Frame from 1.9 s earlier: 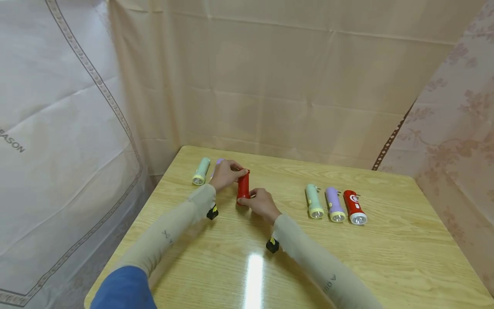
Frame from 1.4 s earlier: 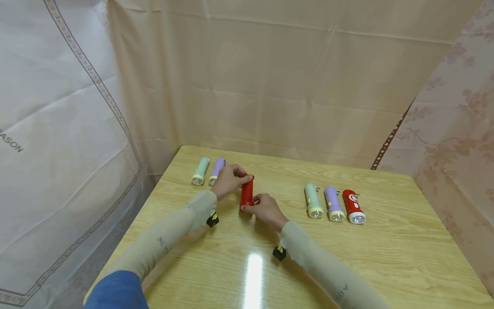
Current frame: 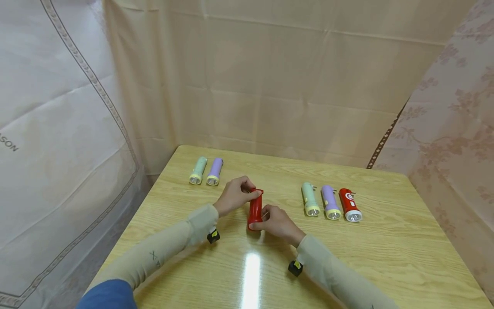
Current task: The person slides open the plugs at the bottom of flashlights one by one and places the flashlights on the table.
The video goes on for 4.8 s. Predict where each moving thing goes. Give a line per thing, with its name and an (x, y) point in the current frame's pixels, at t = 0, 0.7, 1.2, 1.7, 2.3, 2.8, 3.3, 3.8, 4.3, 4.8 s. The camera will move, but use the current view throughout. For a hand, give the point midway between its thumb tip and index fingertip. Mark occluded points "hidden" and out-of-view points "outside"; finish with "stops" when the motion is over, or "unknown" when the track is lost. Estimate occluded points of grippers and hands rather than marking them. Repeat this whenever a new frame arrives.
plain red flashlight: (255, 209) (255, 210) (255, 212) (256, 214) (257, 220) stops
left hand: (258, 192) (257, 193) (258, 195) (261, 198) (261, 208) (260, 214) (259, 215) (258, 210) stops

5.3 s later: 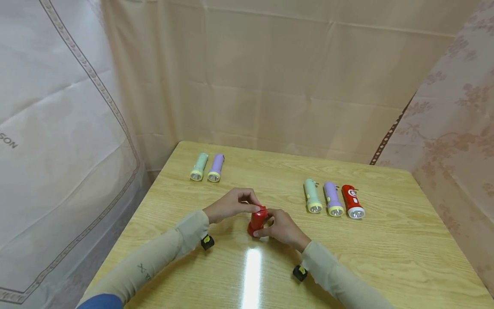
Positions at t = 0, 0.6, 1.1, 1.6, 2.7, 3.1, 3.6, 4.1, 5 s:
plain red flashlight: (258, 221) (257, 222) (258, 221) (257, 220) (256, 215) (255, 213) (255, 211) (256, 212) (260, 209)
left hand: (261, 208) (262, 208) (262, 208) (260, 212) (258, 201) (257, 196) (257, 193) (257, 194) (262, 191)

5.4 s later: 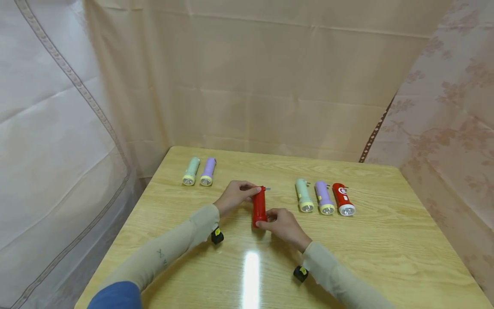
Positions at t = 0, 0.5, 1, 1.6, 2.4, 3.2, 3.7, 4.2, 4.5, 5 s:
plain red flashlight: (259, 207) (270, 202) (278, 198) (282, 195) stops
left hand: (261, 189) (271, 185) (280, 182) (283, 179) (284, 178) (282, 179) (284, 182) stops
right hand: (260, 221) (270, 215) (280, 211) (285, 205) (287, 204) (286, 201) (287, 201) (288, 200) stops

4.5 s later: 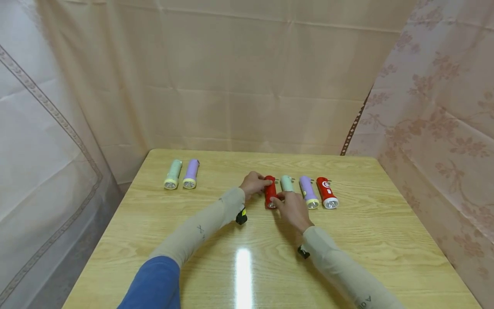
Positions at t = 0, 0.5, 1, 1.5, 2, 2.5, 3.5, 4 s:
left hand: (270, 182) (269, 183) (263, 187) (258, 194) (255, 209) (252, 213) (218, 185) (201, 170)
right hand: (274, 197) (275, 194) (276, 195) (275, 203) (268, 216) (264, 220) (242, 209) (228, 204)

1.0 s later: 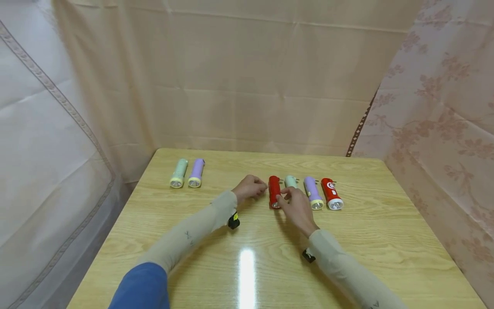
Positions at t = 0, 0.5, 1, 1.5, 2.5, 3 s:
left hand: (267, 187) (262, 193) (259, 209) (256, 212) (223, 184) (206, 169)
right hand: (280, 195) (279, 203) (271, 215) (267, 219) (246, 208) (232, 203)

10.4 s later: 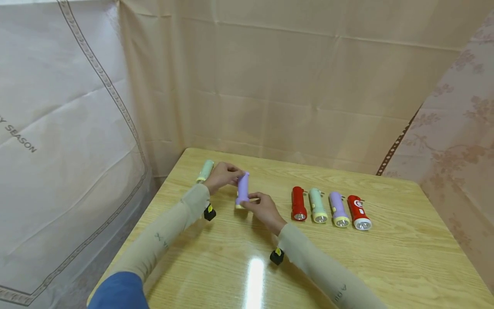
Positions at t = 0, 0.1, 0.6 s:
purple flashlight with yellow rim: (242, 190) (244, 191) (248, 198)

